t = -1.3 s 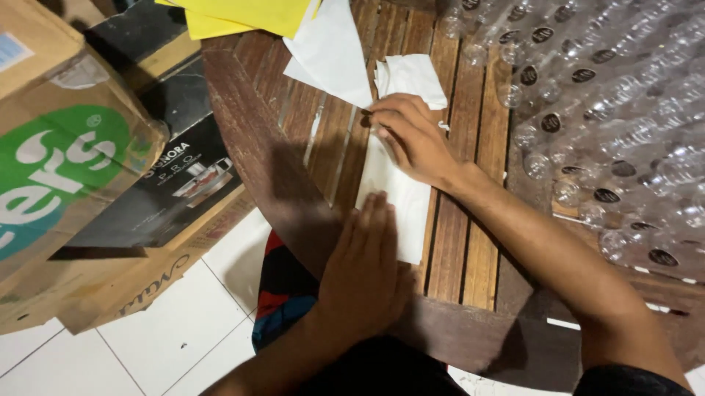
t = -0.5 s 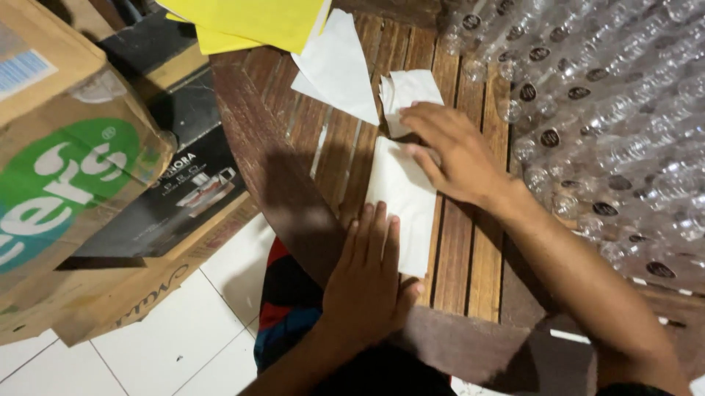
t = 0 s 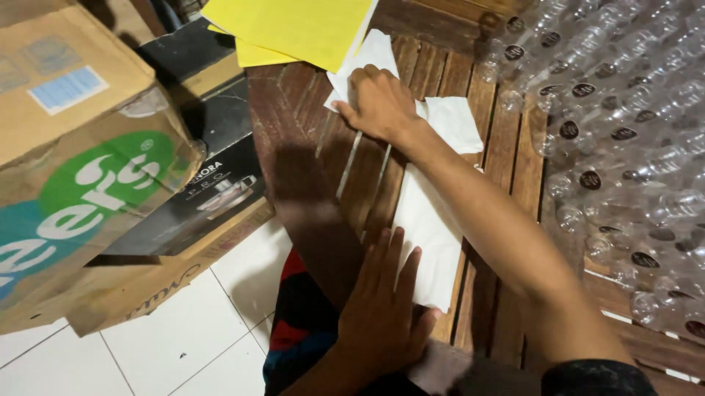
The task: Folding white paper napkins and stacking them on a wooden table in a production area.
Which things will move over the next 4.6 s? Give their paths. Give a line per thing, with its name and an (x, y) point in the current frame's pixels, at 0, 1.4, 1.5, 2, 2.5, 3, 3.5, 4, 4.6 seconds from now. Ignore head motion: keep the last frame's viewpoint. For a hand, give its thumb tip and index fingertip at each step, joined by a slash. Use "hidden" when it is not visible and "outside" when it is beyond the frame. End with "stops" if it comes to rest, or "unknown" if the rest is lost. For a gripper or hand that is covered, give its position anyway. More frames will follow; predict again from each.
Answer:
single white paper napkin: (363, 68) (385, 167) (397, 163) (410, 176) (392, 181) (349, 169) (362, 180) (447, 214) (465, 205)
left hand: (435, 308)/(418, 251) (262, 203)/(271, 193) (244, 212)/(275, 190) (357, 169)/(361, 164) (333, 159)/(355, 153) (333, 164)/(345, 145) (271, 168)/(283, 143) (433, 193)/(418, 191) (402, 195)/(387, 205)
right hand: (336, 103)/(359, 93) (496, 126)/(461, 93) (503, 125)/(477, 107) (491, 115)/(468, 113) (485, 101)/(416, 100) (404, 204)/(407, 190) (427, 181)/(413, 180) (475, 177)/(465, 170) (538, 148)/(548, 134)

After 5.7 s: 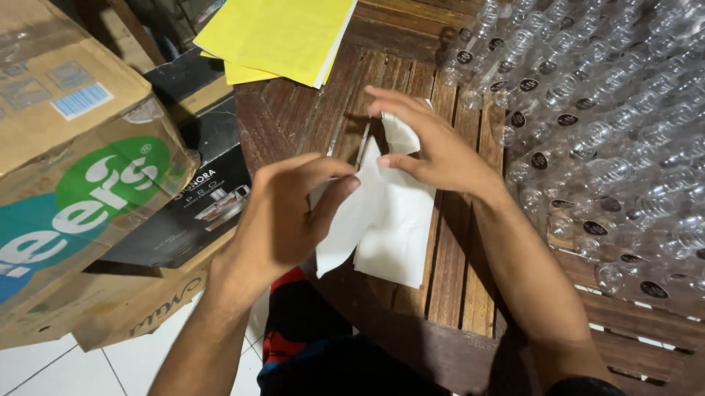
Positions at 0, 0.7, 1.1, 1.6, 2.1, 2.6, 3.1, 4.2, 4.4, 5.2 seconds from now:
single white paper napkin: (352, 209) (398, 191) (433, 222) (403, 222) (400, 221) (399, 221) (399, 220) (405, 221) (406, 221) hidden
left hand: (346, 171)/(360, 185) (335, 221)/(337, 217) (382, 266)/(379, 265) (366, 262)/(361, 271) (364, 260)/(355, 272) (364, 259)/(351, 275) (366, 234)/(352, 229) (370, 238)/(371, 231) (369, 233)/(370, 229) (378, 234)/(384, 226)
right hand: (379, 161)/(361, 109) (437, 132)/(427, 133) (425, 174)/(413, 170) (396, 172)/(404, 172) (395, 164)/(396, 168) (389, 166)/(387, 166) (390, 163)/(390, 161) (388, 177)/(382, 173) (392, 176)/(387, 172) (394, 177)/(386, 162)

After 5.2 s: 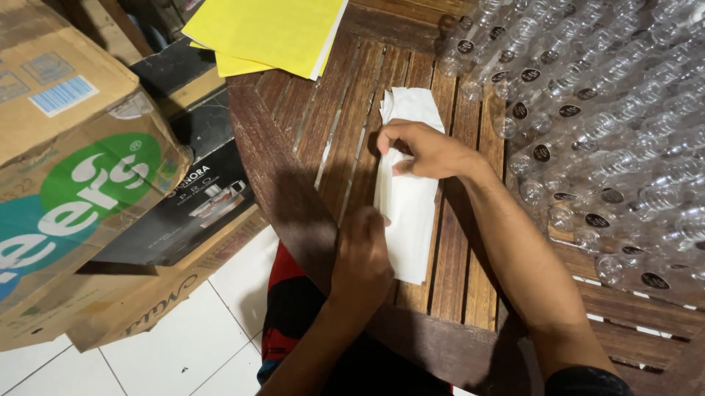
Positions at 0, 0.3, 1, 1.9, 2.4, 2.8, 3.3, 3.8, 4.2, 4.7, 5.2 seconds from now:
stack of folded white napkins: (404, 216) (403, 214) (375, 153) (382, 166) (425, 219) (401, 200) (360, 183) (355, 189) (354, 183) (361, 141) (383, 212)
left hand: (379, 230)/(385, 222) (387, 239)/(371, 186) (358, 148)/(354, 153) (372, 177)/(351, 159) (350, 197)/(368, 190) (350, 191)/(357, 180) (342, 167)/(338, 155) (339, 152)/(343, 155) (311, 159)/(322, 158) (304, 134)/(319, 124) (346, 225)/(319, 177)
right hand: (394, 171)/(386, 156) (394, 171)/(380, 143) (401, 135)/(388, 80) (398, 186)/(393, 140) (455, 204)/(426, 185) (410, 186)/(395, 156) (371, 180)/(356, 148) (363, 197)/(349, 152) (367, 202)/(355, 176) (406, 159)/(405, 134) (415, 208)/(433, 166)

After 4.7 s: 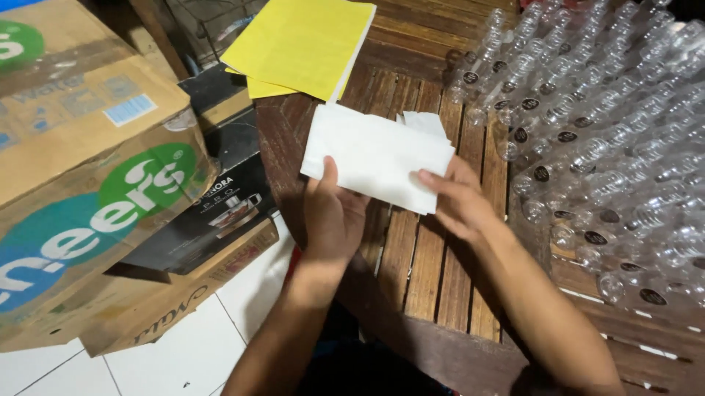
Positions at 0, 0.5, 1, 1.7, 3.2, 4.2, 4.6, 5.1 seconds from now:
stack of folded white napkins: (377, 158) (393, 224) (391, 225) (390, 225) (390, 225) (386, 217) (387, 216) (394, 213)
left hand: (327, 150)/(339, 143) (359, 235)/(337, 190) (358, 227)/(343, 194) (387, 245)/(368, 198) (390, 255)/(369, 201) (365, 250)/(360, 241) (361, 240)/(362, 228) (362, 216)/(362, 190)
right hand: (417, 175)/(416, 153) (424, 221)/(440, 184) (434, 223)/(444, 178) (406, 233)/(408, 197) (414, 270)/(414, 221) (382, 260)/(380, 237) (387, 245)/(382, 231) (393, 239)/(389, 228)

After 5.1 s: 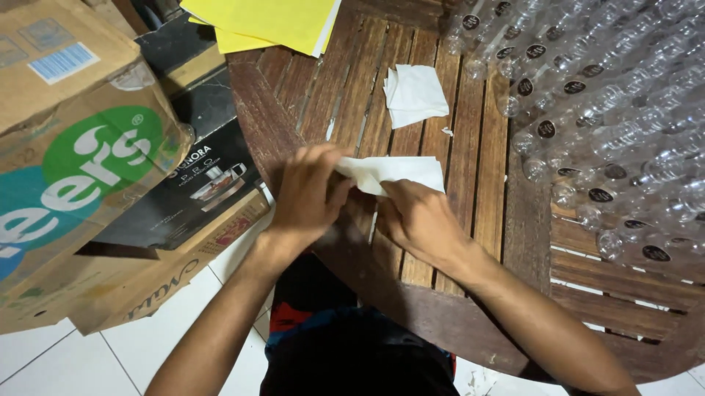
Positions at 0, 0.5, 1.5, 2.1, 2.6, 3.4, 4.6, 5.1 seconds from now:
stack of folded white napkins: (388, 178) (399, 188) (427, 229) (429, 227) (427, 226) (473, 205) (417, 164) (357, 156)
left hand: (353, 182)/(352, 154) (345, 190)/(360, 185) (402, 252)/(389, 243) (398, 241)/(374, 255) (395, 225)/(381, 240) (432, 215)/(421, 191) (414, 149)/(387, 147) (346, 149)/(322, 126)
right hand: (387, 206)/(383, 195) (373, 220)/(378, 169) (432, 259)/(425, 250) (448, 242)/(445, 242) (442, 238)/(448, 261) (480, 232)/(483, 225) (410, 149)/(406, 133) (411, 166)/(412, 145)

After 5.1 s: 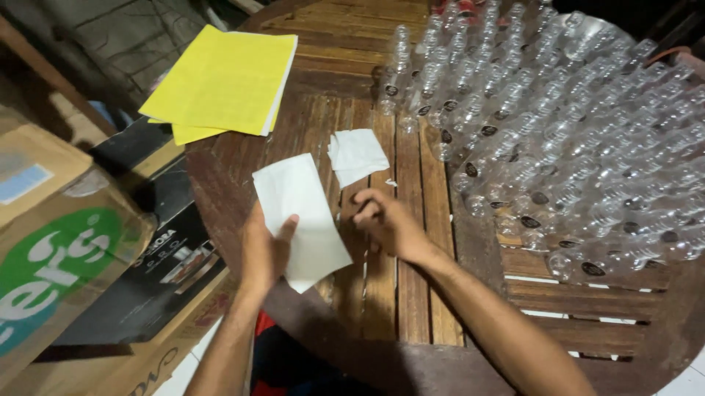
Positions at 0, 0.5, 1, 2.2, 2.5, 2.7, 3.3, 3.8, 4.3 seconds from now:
stack of folded white napkins: (301, 221) (281, 232) (296, 228) (299, 268) stops
crumpled white napkins: (357, 155) (352, 155) (366, 143) (327, 187) (329, 189) (339, 200) (382, 183) (380, 200) (374, 212)
left hand: (297, 214)/(274, 197) (279, 225)/(253, 198) (284, 215)/(252, 177) (323, 169)/(327, 160) (284, 168)/(289, 162) (300, 180)/(303, 166) (363, 180)/(363, 169) (377, 192)/(369, 173) (369, 186)/(367, 174)
right hand: (359, 221)/(357, 202) (360, 172)/(360, 152) (393, 122)/(383, 115) (346, 190)/(343, 170) (370, 169)/(373, 158) (364, 157)/(361, 142) (400, 182)/(401, 150) (397, 211)/(393, 175) (392, 244)/(389, 211)

